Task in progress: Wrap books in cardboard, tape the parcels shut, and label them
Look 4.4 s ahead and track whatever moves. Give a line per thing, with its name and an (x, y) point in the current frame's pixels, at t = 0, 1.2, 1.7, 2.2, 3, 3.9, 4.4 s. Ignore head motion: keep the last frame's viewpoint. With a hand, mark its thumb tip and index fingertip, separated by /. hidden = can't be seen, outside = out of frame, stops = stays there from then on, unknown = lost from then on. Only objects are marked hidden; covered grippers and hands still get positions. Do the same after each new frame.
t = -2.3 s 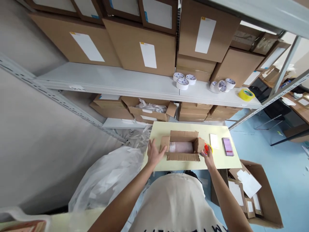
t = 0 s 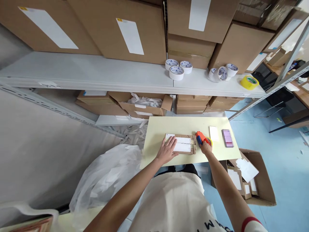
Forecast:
small cardboard box: (181, 144) (176, 149) (176, 149) (176, 149) (176, 146) (175, 141) (176, 142)
orange and blue tape dispenser: (203, 140) (192, 141) (191, 142) (194, 144) (194, 143) (195, 138) (194, 140)
left hand: (178, 152)/(178, 139) (183, 137)/(182, 138) (178, 136)/(181, 139) (162, 138)/(162, 142) (174, 149)/(165, 135) (186, 154)/(182, 134) (189, 149)/(189, 143)
right hand: (199, 142)/(200, 142) (194, 134)/(201, 140) (193, 135)/(200, 141) (196, 138)/(204, 144) (195, 138)/(203, 144) (194, 134)/(199, 139) (195, 137)/(199, 138)

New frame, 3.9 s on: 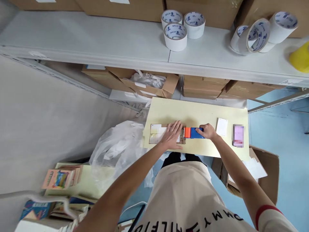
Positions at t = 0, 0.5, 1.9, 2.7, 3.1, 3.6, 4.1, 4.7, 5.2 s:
small cardboard box: (167, 134) (169, 134) (171, 132) (171, 126) (170, 128) (170, 127) (170, 127) (172, 132) (168, 133)
orange and blue tape dispenser: (194, 133) (193, 134) (207, 134) (207, 134) (207, 133) (204, 133) (206, 145) (182, 154) (177, 154)
left hand: (181, 147)/(181, 124) (185, 143)/(187, 135) (154, 131)/(158, 129) (162, 126)/(159, 116) (165, 128)/(162, 119) (197, 124)/(196, 116) (200, 134)/(197, 135) (183, 129)/(180, 129) (176, 142)/(182, 137)
right hand: (194, 128)/(200, 133) (195, 130)/(201, 132) (184, 136)/(188, 126) (184, 136)/(188, 129) (204, 144)/(207, 137) (202, 141)/(203, 138) (208, 147)/(203, 152) (185, 152)/(177, 159) (181, 151)/(174, 159)

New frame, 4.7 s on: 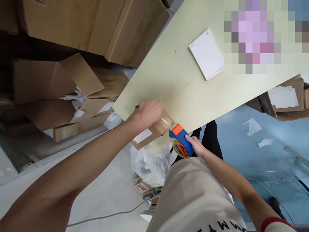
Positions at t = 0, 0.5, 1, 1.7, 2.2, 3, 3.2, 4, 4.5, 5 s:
small cardboard box: (151, 128) (147, 133) (142, 122) (146, 121) (148, 119) (140, 122) (141, 122) (149, 123) (153, 120) (142, 123)
orange and blue tape dispenser: (182, 140) (178, 143) (164, 106) (173, 118) (185, 141) (180, 113) (190, 139) (176, 112) (186, 117) (181, 110)
left hand: (159, 115)/(158, 115) (164, 135)/(169, 121) (145, 106)/(136, 95) (144, 102)/(135, 93) (145, 104)/(132, 92) (154, 112)/(142, 94) (152, 111)/(140, 94) (145, 110)/(133, 95) (143, 116)/(121, 111) (155, 114)/(138, 100)
right hand: (185, 135)/(183, 145) (181, 136)/(180, 147) (162, 93)/(161, 101) (179, 123)/(170, 103) (191, 147)/(183, 126) (187, 119)/(174, 102) (195, 143)/(187, 122) (182, 120)/(171, 100) (190, 124)/(184, 103) (190, 119)/(179, 98)

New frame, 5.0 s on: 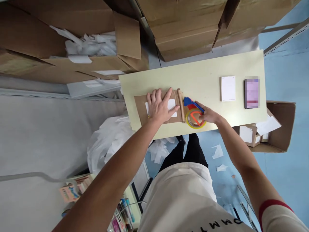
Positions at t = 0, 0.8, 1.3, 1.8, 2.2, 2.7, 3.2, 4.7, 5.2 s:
small cardboard box: (159, 108) (158, 108) (158, 108) (158, 108) (158, 108) (158, 108) (167, 116) (165, 113) (166, 112)
orange and blue tape dispenser: (194, 113) (193, 136) (165, 165) hidden hidden hidden hidden hidden hidden
left hand: (177, 106)/(169, 89) (165, 140)/(160, 124) (164, 196)/(161, 164) unknown
right hand: (199, 122)/(195, 104) (199, 149)/(207, 127) (163, 181)/(162, 168) unknown

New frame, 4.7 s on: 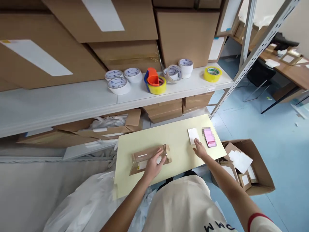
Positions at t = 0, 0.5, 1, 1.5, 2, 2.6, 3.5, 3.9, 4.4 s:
white shipping label: (194, 135) (193, 137) (193, 138) (196, 136) (185, 137) (182, 140) (178, 144) (150, 161) (128, 189)
left hand: (165, 156)/(165, 151) (190, 152)/(188, 152) (193, 141)/(193, 144) unknown
right hand: (193, 148)/(192, 140) (196, 146)/(192, 145) (197, 147)/(196, 149) (199, 135)/(198, 138) (189, 139)/(189, 141) (193, 140)/(190, 139) (181, 144)/(186, 136) (151, 180)/(147, 176) (144, 185)/(142, 183)

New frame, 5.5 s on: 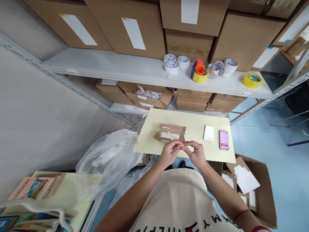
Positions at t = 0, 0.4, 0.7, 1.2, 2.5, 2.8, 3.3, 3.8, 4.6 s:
white shipping label: (177, 139) (176, 137) (175, 126) (176, 132) (168, 142) (171, 135) stops
translucent label backing paper: hidden (170, 127) (152, 124) (138, 90) hidden hidden hidden hidden hidden
left hand: (183, 143)/(182, 148) (169, 136)/(167, 140) (140, 121)/(139, 124) (142, 93)/(144, 93) (157, 140)/(156, 147) (161, 135)/(161, 140) (162, 135)/(160, 139) (167, 141)/(171, 130) (164, 141)/(168, 130)
right hand: (181, 146)/(181, 146) (181, 134)/(181, 138) (185, 126)/(187, 131) (180, 133)/(181, 137) (175, 142)/(176, 143) (177, 135)/(178, 135) (175, 137)/(177, 135) (171, 141)/(176, 131) (174, 139)/(181, 130)

